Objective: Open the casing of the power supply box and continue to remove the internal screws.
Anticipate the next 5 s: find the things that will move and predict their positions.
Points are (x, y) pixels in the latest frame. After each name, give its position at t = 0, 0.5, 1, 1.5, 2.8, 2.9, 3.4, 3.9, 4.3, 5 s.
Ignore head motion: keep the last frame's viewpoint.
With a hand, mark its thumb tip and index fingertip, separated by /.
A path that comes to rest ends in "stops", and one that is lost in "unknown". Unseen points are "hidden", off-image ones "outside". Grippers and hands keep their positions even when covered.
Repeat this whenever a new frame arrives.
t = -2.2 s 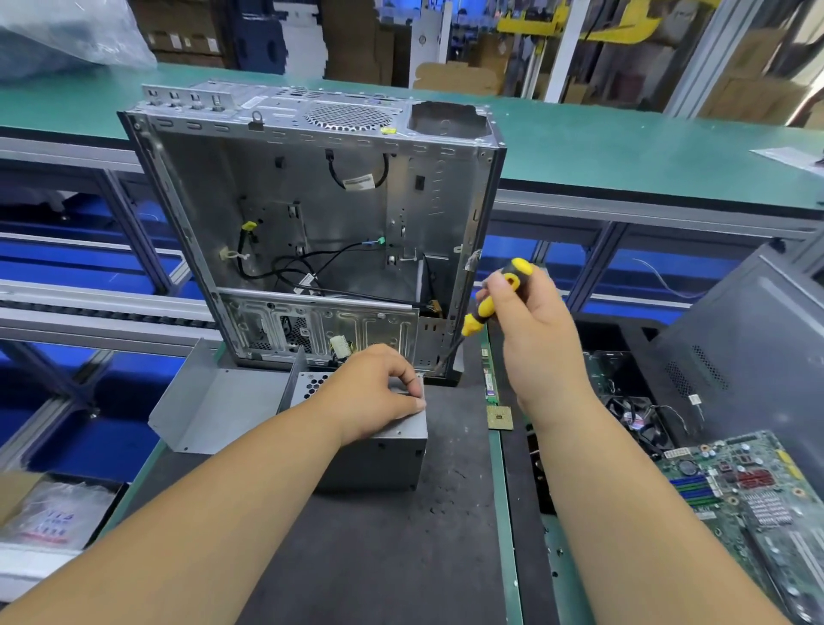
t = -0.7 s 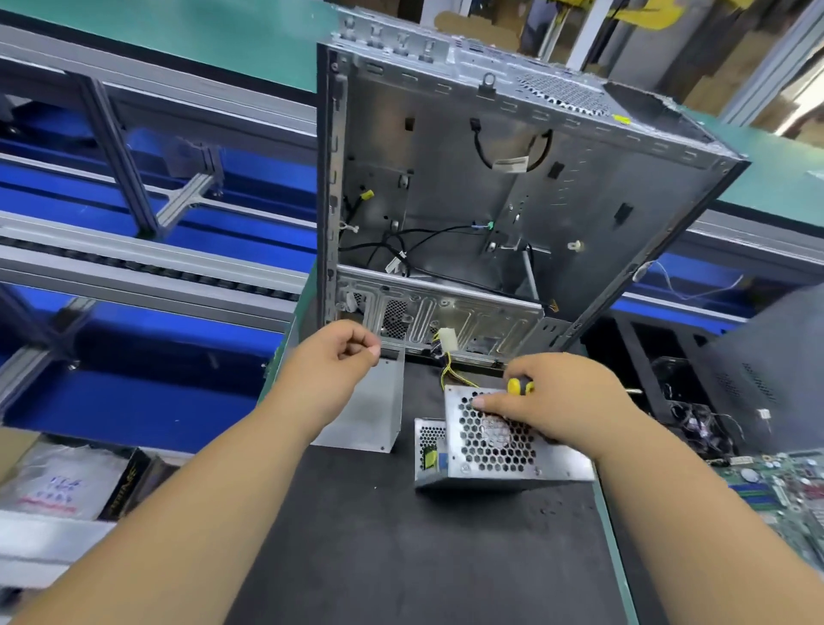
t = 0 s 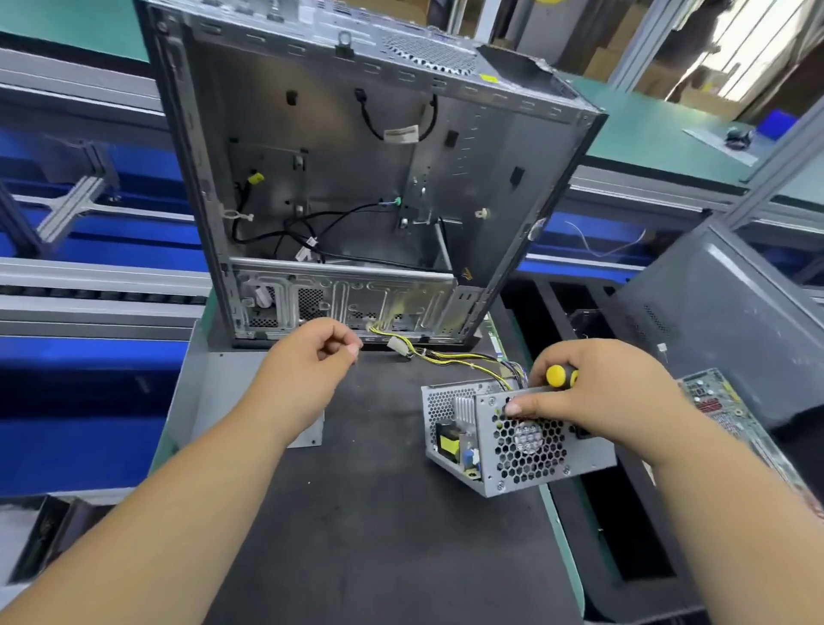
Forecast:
yellow and black screwdriver: (559, 376) (428, 348) (498, 302) (567, 329) (515, 358) (522, 353) (519, 355) (466, 344) (409, 321) (482, 325)
power supply unit with fan grille and wires: (512, 437) (408, 412) (408, 416) (408, 416) (425, 459) (436, 457) (442, 462) stops
grey U-shaped metal cover: (238, 393) (238, 393) (238, 393) (238, 393) (238, 393) (238, 393) (238, 393) (240, 398) (218, 358) (282, 378)
left hand: (351, 348)/(361, 347) (329, 326)/(347, 336) (451, 334)/(462, 334) (514, 341)/(512, 341) (482, 495)/(461, 435) (477, 507)/(465, 452) (515, 499)/(490, 488) (310, 389)/(303, 405) (208, 344)/(213, 353) (296, 370)/(296, 378)
right hand: (507, 410)/(535, 384) (384, 374)/(448, 368) (467, 332)/(461, 320) (527, 354)/(534, 347) (510, 372)/(513, 372) (512, 365)/(521, 368) (509, 368)/(511, 372) (456, 356)/(458, 358) (403, 335)/(407, 335) (471, 340)/(485, 344)

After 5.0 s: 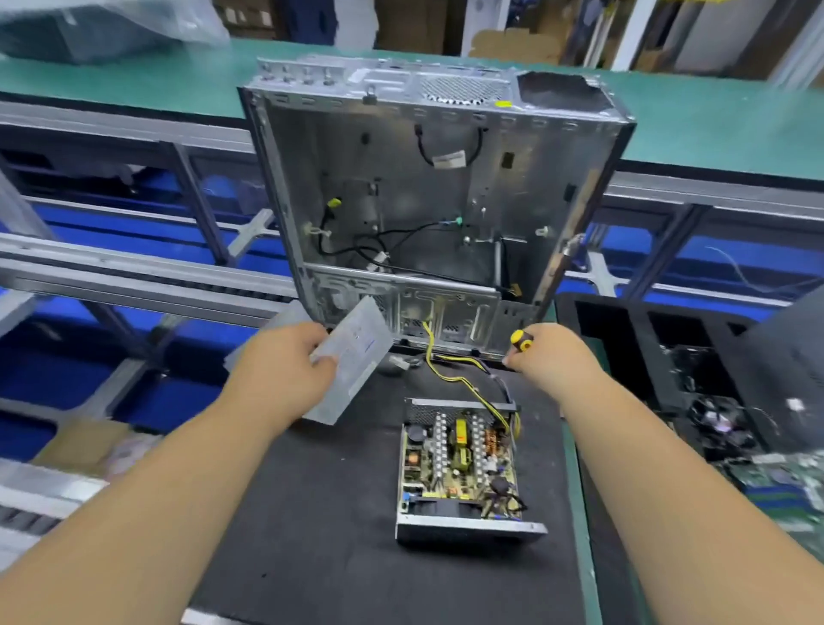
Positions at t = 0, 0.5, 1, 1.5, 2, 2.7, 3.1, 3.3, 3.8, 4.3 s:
yellow and black screwdriver: (521, 341) (569, 402) (585, 433) (532, 392) (563, 383) (572, 386) (578, 383) (562, 368) (528, 364) (520, 360)
power supply unit with fan grille and wires: (461, 472) (461, 472) (461, 472) (461, 472) (464, 473) (452, 466) (460, 444) stops
grey U-shaped metal cover: (322, 361) (311, 384) stops
left hand: (327, 353)/(326, 360) (367, 385)/(356, 396) (394, 383)/(372, 362) (433, 424)/(442, 407) (466, 536)/(464, 494) (449, 430)/(448, 440) (440, 395)/(474, 389) (436, 412)/(483, 403) (464, 441)/(481, 424) (479, 441)/(478, 425)
right hand: (510, 355)/(521, 360) (562, 422)/(569, 424) (578, 455)/(584, 452) (523, 402)/(529, 404) (549, 389)/(557, 395) (544, 395)/(550, 403) (568, 342)/(558, 354) (573, 317)/(546, 345) (537, 313)/(511, 351) (530, 303)/(502, 348)

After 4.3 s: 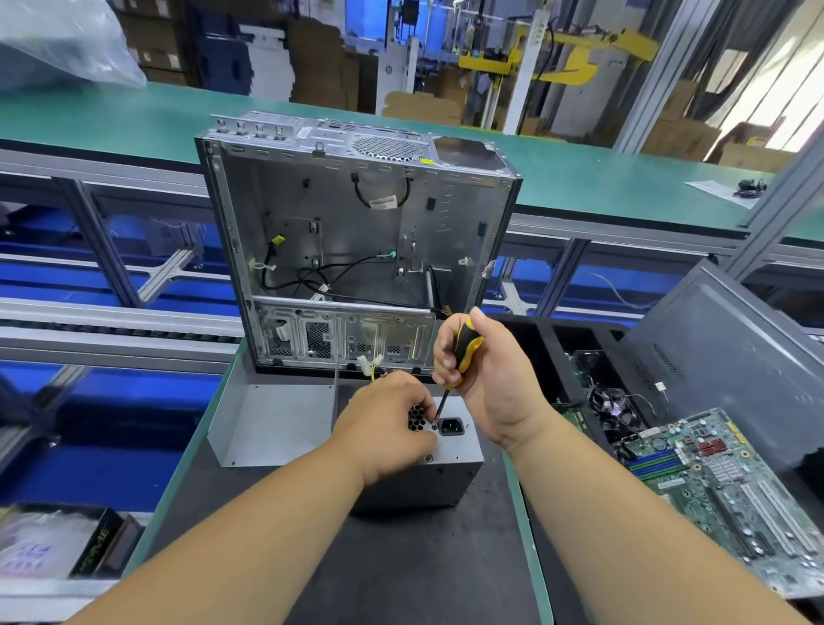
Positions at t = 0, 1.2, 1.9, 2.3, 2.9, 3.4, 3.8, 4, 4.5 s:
left hand: (433, 438)/(432, 423) (446, 437)/(432, 424) (466, 469)/(432, 415) (463, 466)/(433, 413) (464, 465)/(431, 415) (464, 465)/(427, 415) (464, 463)/(427, 415) (464, 465)/(430, 416) (458, 444)/(432, 416)
right hand: (465, 312)/(447, 349) (469, 304)/(455, 337) (457, 306)/(457, 332) (477, 300)/(454, 340) (464, 297)/(441, 333) (449, 301)/(444, 329) (470, 292)/(439, 336) (452, 311)/(453, 334) (463, 298)/(432, 332)

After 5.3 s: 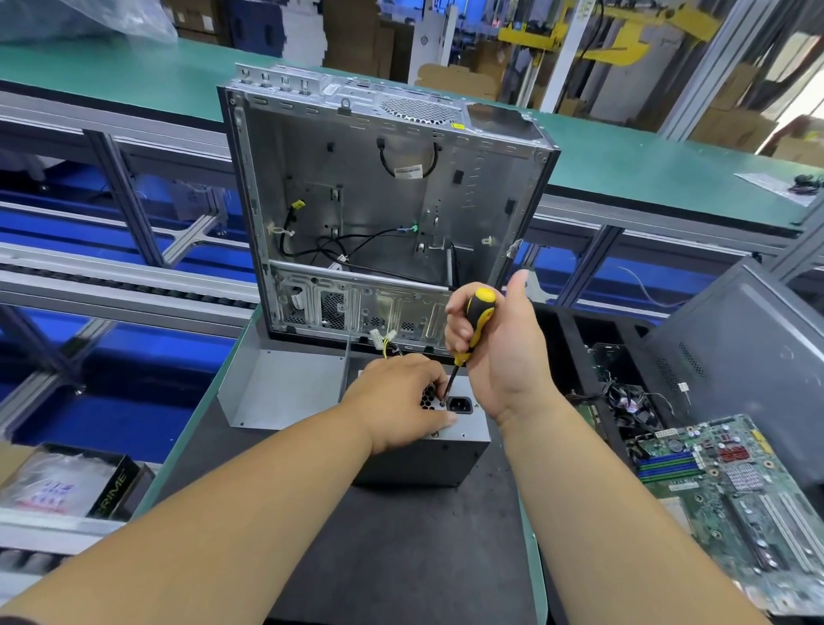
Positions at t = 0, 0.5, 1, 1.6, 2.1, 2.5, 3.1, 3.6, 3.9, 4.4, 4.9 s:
left hand: (457, 413)/(440, 397) (457, 413)/(439, 397) (457, 411)/(439, 396) (453, 407)/(438, 396) (453, 408)/(439, 396) (457, 413)/(451, 374) (454, 436)/(470, 391) (450, 444)/(469, 387) (450, 441)/(466, 387) (452, 441)/(470, 384) (451, 440)/(466, 391)
right hand: (506, 267)/(446, 312) (487, 270)/(458, 300) (484, 271)/(461, 300) (478, 271)/(458, 299) (479, 273)/(472, 301) (490, 271)/(443, 299) (501, 280)/(468, 300) (463, 285)/(459, 306) (484, 278)/(445, 302) (474, 280)/(443, 292) (487, 276)/(475, 306)

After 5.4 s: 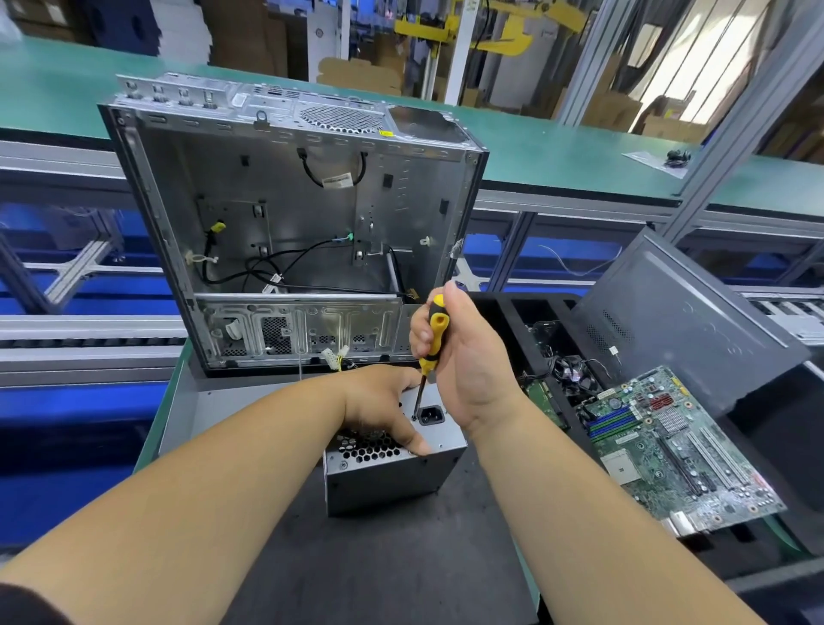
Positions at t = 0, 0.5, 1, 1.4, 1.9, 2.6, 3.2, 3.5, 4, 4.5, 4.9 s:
yellow and black screwdriver: (434, 338) (435, 334) (434, 337) (437, 335) (441, 334) (433, 332) (435, 335) (441, 332) (438, 335) (443, 337) (468, 319)
right hand: (445, 281)/(430, 310) (439, 283)/(424, 305) (436, 293)/(428, 319) (446, 283)/(420, 312) (451, 286)/(429, 311) (439, 282)/(429, 315) (440, 283)/(435, 317) (456, 277)/(424, 313) (447, 285)/(429, 320) (484, 272)/(414, 319) (498, 260)/(446, 294)

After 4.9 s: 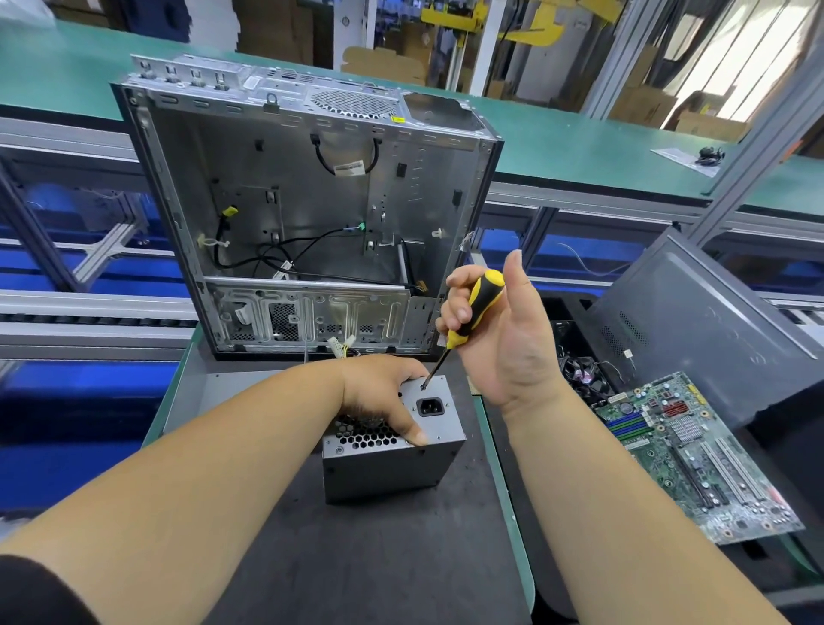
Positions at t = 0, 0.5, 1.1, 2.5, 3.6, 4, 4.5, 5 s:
yellow and black screwdriver: (471, 313) (529, 313) (577, 315) (468, 365) (476, 339) (457, 301) (423, 313) (423, 328)
left hand: (422, 444)/(433, 395) (447, 416)/(436, 397) (504, 379)/(501, 372) (432, 360)/(437, 355) (400, 392)/(412, 371) (390, 393)/(391, 380) (412, 392)/(399, 374) (410, 389)/(400, 374)
right hand: (505, 254)/(450, 287) (555, 263)/(525, 279) (605, 269)/(582, 285) (456, 379)/(463, 386) (464, 328)/(455, 331) (449, 282)/(439, 286) (411, 302)/(404, 305) (415, 317)/(412, 321)

